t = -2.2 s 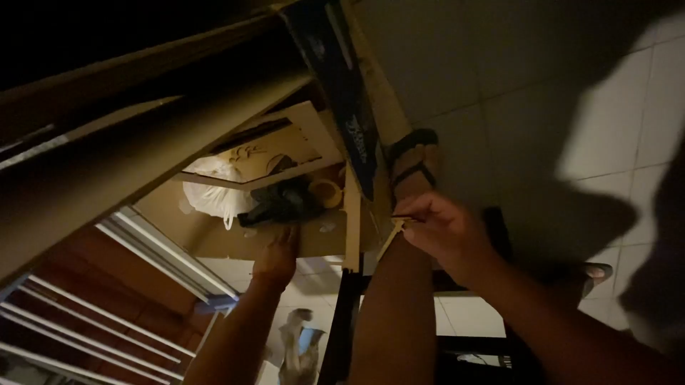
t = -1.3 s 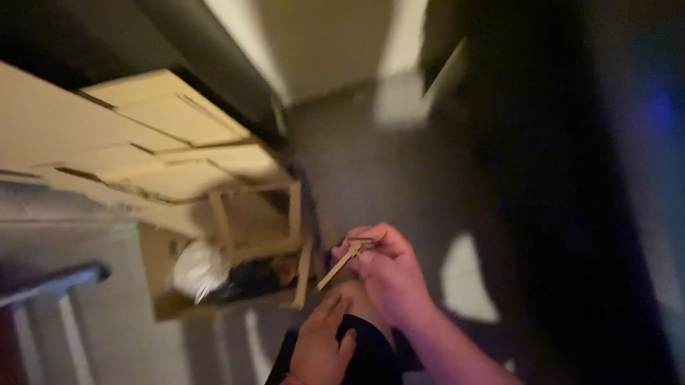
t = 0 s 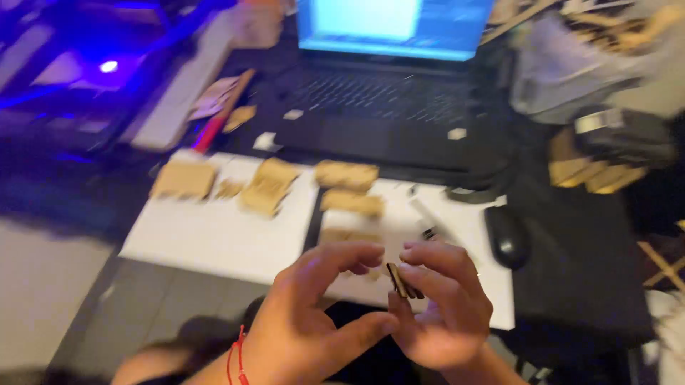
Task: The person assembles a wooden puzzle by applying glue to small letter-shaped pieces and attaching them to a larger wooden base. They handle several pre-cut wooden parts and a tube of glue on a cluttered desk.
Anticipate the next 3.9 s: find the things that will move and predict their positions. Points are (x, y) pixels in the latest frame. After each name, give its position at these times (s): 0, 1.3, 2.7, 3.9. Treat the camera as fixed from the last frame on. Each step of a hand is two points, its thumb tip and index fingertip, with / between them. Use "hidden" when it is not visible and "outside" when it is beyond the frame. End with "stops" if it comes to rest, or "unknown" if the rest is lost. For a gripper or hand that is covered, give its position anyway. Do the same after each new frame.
wooden letter M: (398, 281) (479, 381) outside (310, 366)
thin wooden scrap stick: (412, 289) outside outside (405, 341)
left hand: (391, 321)/(377, 253) outside/(427, 293) outside (287, 382)/(260, 348)
right hand: (396, 291)/(405, 273) outside outside (452, 359)/(455, 362)

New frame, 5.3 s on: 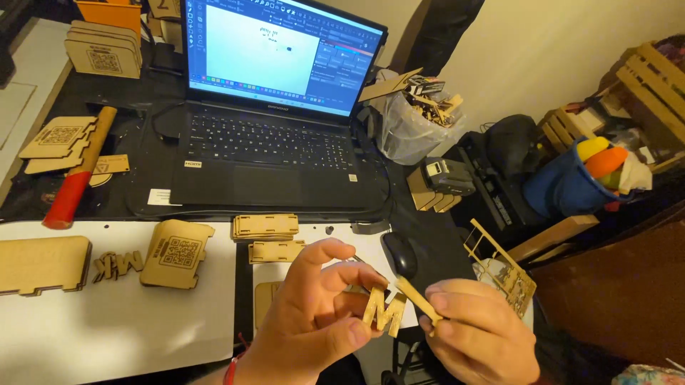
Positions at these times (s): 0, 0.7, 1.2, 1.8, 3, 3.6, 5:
wooden letter M: (384, 310) (379, 319) (342, 311) (233, 326) (356, 357) (234, 300) (307, 298)
thin wooden scrap stick: (420, 302) (450, 320) (425, 265) (388, 275) (386, 281) stops
black and red glue tube: (369, 279) (369, 279) (369, 279) (369, 279) (369, 279) (369, 279) (359, 268)
left hand: (365, 327)/(354, 259) (360, 340)/(346, 271) (329, 342)/(309, 290) (230, 347)/(229, 307) (347, 380)/(352, 307) (234, 318)/(251, 251) (305, 314)/(310, 266)
right hand: (422, 322)/(442, 326) (481, 344)/(484, 333) (447, 271)/(447, 264) (401, 280)/(404, 284) (370, 356)/(358, 344) (420, 318)/(410, 317) (354, 275)/(361, 266)

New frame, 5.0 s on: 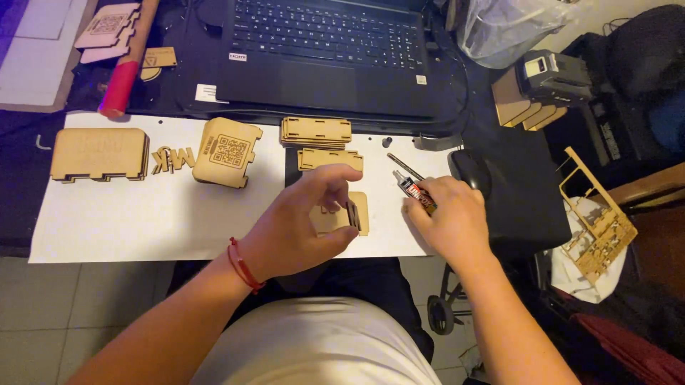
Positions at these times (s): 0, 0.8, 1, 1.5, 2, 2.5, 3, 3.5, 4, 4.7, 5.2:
wooden letter M: (352, 215) (371, 234) (377, 247) (381, 252) (390, 258) (389, 253) (387, 252) (385, 248) (380, 268) (381, 301) (380, 308)
black and red glue tube: (416, 192) (433, 242) (431, 254) (424, 268) (431, 276) (433, 280) (427, 280) (476, 285) (437, 276) (426, 307) (424, 320)
left hand: (350, 232)/(357, 179) (372, 253)/(369, 207) (377, 265)/(373, 222) (377, 279)/(372, 252) (387, 275)/(383, 261) (387, 270)/(383, 257) (378, 267)/(377, 259) (385, 271)/(376, 257) (383, 291)/(365, 271) (376, 323)/(355, 301) (371, 336)/(357, 303)
right hand: (410, 199)/(419, 190) (443, 243)/(434, 249) (441, 252)/(440, 263) (437, 267)/(434, 279) (439, 274)/(446, 289) (449, 280)/(447, 288) (435, 277)/(443, 295) (490, 279)/(486, 297) (448, 276)/(449, 288) (437, 300)/(443, 309) (434, 352)/(405, 328)

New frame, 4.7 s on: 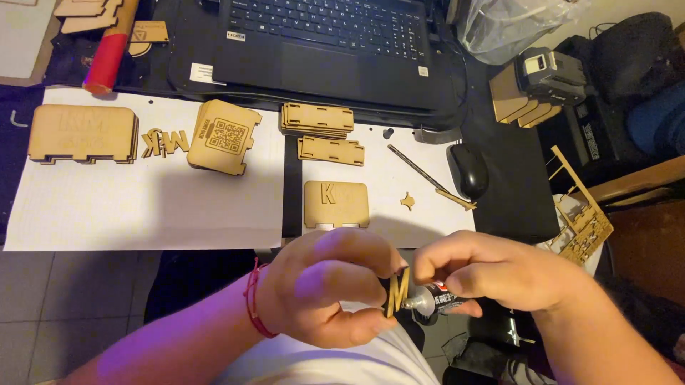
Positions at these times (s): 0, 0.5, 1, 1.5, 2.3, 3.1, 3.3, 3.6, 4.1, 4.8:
wooden letter M: (397, 292) (397, 299) (389, 280) (388, 278) (395, 282) (400, 300) (395, 295) (389, 292) (390, 298) (286, 222)
black and red glue tube: (439, 298) (440, 311) (444, 282) (438, 267) (448, 267) (447, 290) (444, 290) (444, 281) (433, 251) (481, 174)
left hand: (390, 314)/(372, 292) (386, 327)/(374, 294) (379, 309)/(362, 276) (374, 304)/(358, 270) (381, 304)/(361, 272) (388, 330)/(373, 299) (383, 323)/(368, 299) (381, 314)/(359, 285) (377, 317)/(360, 289) (264, 227)/(263, 201)
right hand: (446, 291)/(450, 300) (449, 343)/(414, 319) (440, 302)/(425, 263) (438, 288)/(426, 249) (438, 291)/(452, 247) (460, 298)/(428, 281) (444, 321)/(415, 277) (426, 305)/(419, 267) (436, 275)/(422, 236) (485, 186)/(470, 169)

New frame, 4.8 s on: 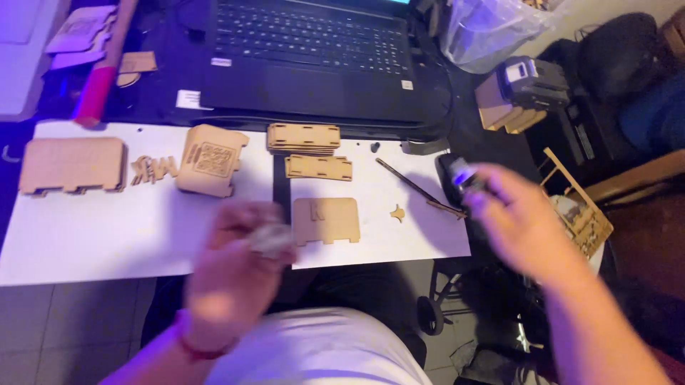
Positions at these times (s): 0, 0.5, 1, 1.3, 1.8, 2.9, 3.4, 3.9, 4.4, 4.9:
wooden letter M: (273, 242) (305, 227) (328, 216) (339, 211) (337, 210) (335, 206) stops
black and red glue tube: (470, 182) (410, 194) (411, 193) (422, 203) stops
left hand: (251, 248)/(250, 222) (323, 255)/(334, 226) (342, 222)/(370, 183) (340, 220)/(367, 185) (339, 220)/(360, 188) (319, 221)/(325, 204) stops
right hand: (472, 194)/(457, 178) (416, 205)/(413, 186) (408, 215)/(413, 194) (385, 237)/(380, 226) (386, 244)/(378, 241) (359, 217)/(346, 205) stops

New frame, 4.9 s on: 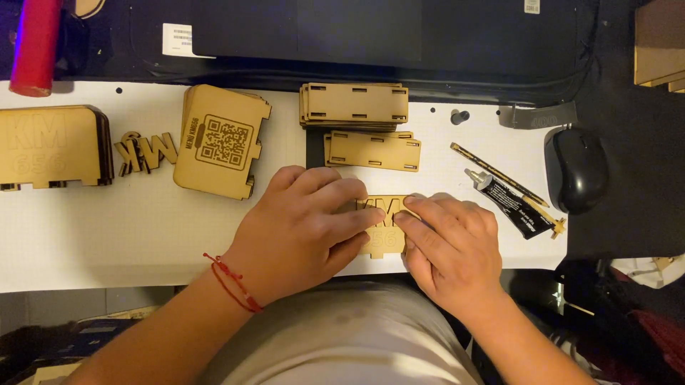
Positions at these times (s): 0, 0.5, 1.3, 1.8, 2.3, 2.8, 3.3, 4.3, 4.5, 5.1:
wooden letter M: (386, 212) (387, 213) (388, 210) (390, 203) (388, 209) (386, 214) (386, 214) (385, 213) (386, 213) (386, 228)
left hand: (366, 232)/(376, 220) (367, 233)/(374, 221) (368, 226)/(376, 216) (368, 213)/(379, 206) (366, 217)/(376, 214) (363, 225)/(376, 217) (365, 220)/(376, 219) (366, 214)/(378, 202) (366, 213)/(377, 200) (357, 204)/(358, 201)
right hand: (416, 229)/(401, 217) (416, 230)/(399, 217) (419, 230)/(398, 216) (419, 225)/(406, 220) (412, 231)/(403, 224) (408, 242)/(399, 229) (408, 239)/(398, 231) (407, 246)/(395, 226) (406, 245)/(395, 227) (383, 276)/(384, 239)

